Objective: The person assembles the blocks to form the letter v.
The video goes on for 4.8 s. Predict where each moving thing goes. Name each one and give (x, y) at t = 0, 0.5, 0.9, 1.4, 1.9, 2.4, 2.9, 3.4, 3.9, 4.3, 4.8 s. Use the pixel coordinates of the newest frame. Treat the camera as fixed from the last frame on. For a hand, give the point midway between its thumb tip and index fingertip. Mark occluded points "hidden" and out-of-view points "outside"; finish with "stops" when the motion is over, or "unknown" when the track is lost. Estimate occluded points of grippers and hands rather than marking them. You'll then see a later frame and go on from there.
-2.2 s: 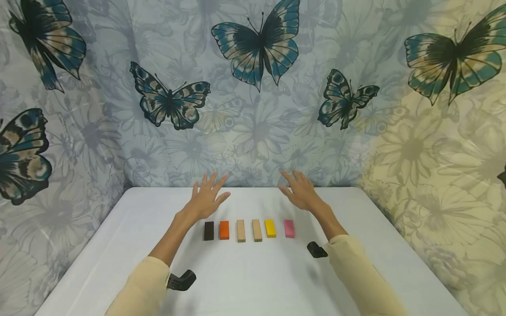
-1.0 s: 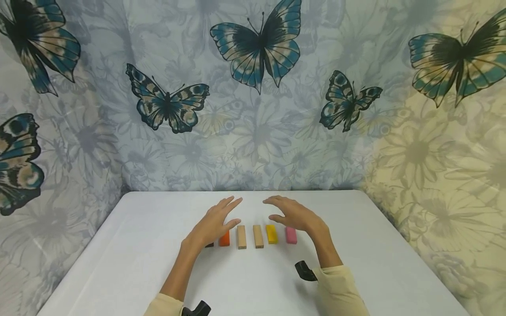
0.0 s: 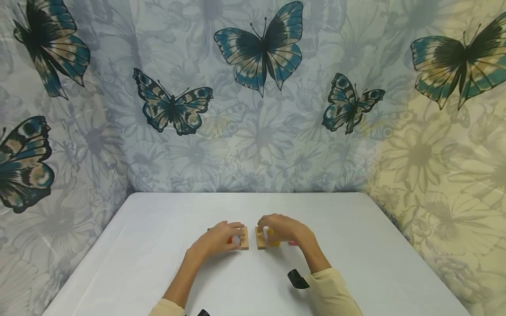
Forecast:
left hand: (248, 244) (252, 248) (255, 250) (255, 252) (256, 248) (255, 248) (255, 248) (254, 252) stops
right hand: (269, 241) (269, 246) (268, 247) (266, 247) (266, 246) (266, 246) (266, 244) (278, 238) stops

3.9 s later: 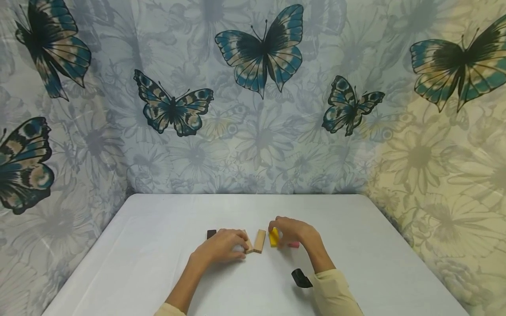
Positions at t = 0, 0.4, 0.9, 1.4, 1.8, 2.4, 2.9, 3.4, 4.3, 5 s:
yellow block: (274, 237) (274, 237) (275, 235) (269, 220) (265, 221) stops
right hand: (281, 243) (281, 242) (281, 239) (275, 223) (271, 225) stops

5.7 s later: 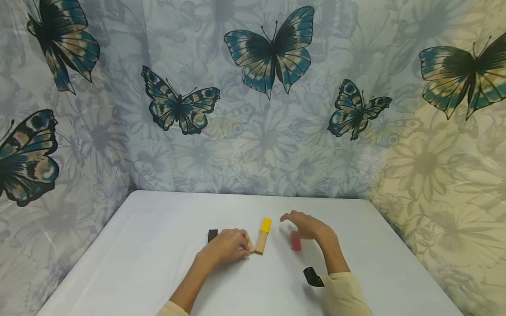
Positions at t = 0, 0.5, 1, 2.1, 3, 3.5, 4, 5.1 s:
pink block: (296, 241) (296, 241) (295, 240) (295, 240) (295, 240) (295, 239) (295, 239) (275, 211)
right hand: (293, 231) (299, 241) (298, 244) (299, 247) (300, 247) (301, 246) (301, 246) (279, 214)

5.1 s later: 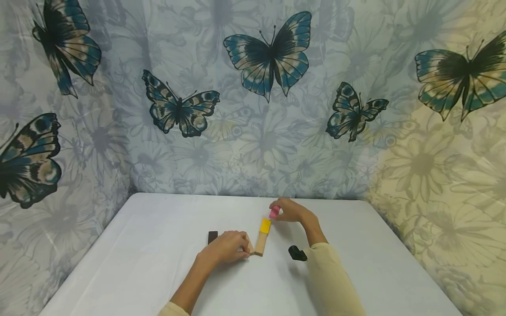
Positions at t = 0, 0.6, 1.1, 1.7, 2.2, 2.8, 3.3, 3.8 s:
right hand: (278, 215) (273, 217) (274, 219) (276, 222) (279, 223) stops

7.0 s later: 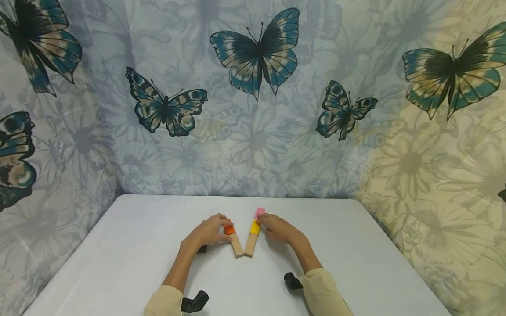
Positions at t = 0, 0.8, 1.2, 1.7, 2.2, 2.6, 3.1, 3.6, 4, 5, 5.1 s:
dark brown block: (202, 249) (202, 249) (202, 249) (202, 249) (202, 249) (202, 249) (202, 249) (202, 249) (202, 245) (212, 225) (214, 221)
left hand: (239, 235) (244, 236) (239, 230) (237, 231) (238, 226) (237, 229) (235, 225) (213, 241) (213, 247) (220, 229) (223, 224)

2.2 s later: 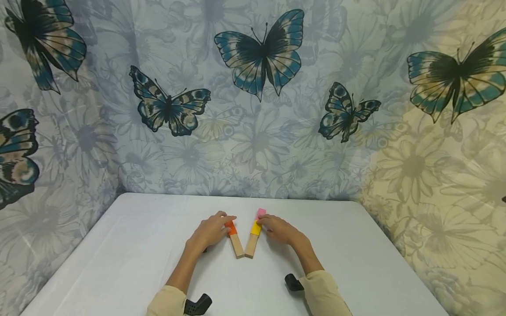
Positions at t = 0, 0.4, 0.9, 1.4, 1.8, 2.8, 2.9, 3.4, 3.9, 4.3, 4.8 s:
dark brown block: (205, 250) (205, 250) (205, 250) (205, 250) (202, 243) (212, 225) (214, 221) (224, 213) stops
left hand: (239, 227) (238, 230) (236, 226) (213, 241) (213, 247) (221, 229) (224, 224) (233, 216) (234, 217) (236, 218) (236, 221)

